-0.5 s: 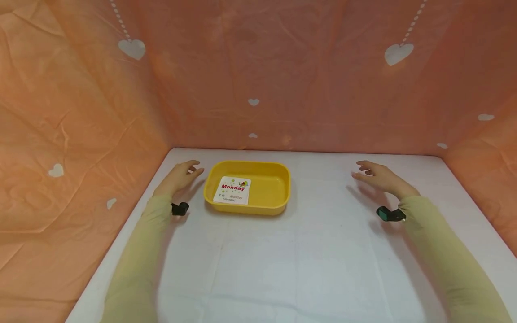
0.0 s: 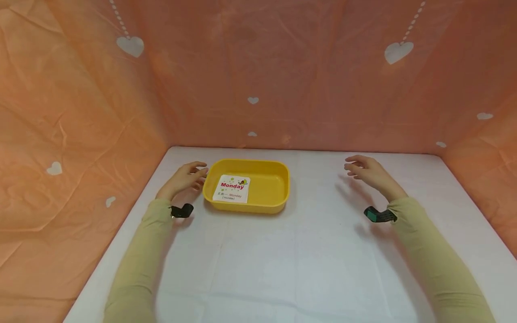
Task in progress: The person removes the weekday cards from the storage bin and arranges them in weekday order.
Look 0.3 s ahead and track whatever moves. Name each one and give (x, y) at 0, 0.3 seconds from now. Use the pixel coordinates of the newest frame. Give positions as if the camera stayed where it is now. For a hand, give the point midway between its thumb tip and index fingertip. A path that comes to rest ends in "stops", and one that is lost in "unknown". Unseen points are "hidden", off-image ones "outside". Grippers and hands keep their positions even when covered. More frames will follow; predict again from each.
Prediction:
right hand: (342, 163) (332, 158)

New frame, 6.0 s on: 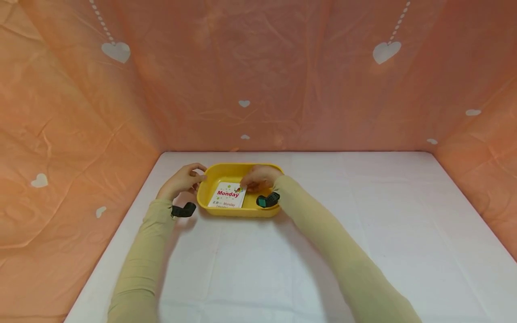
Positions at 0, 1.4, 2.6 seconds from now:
white Monday card: (228, 196) (229, 191) (242, 183)
right hand: (237, 187) (241, 182) (252, 173)

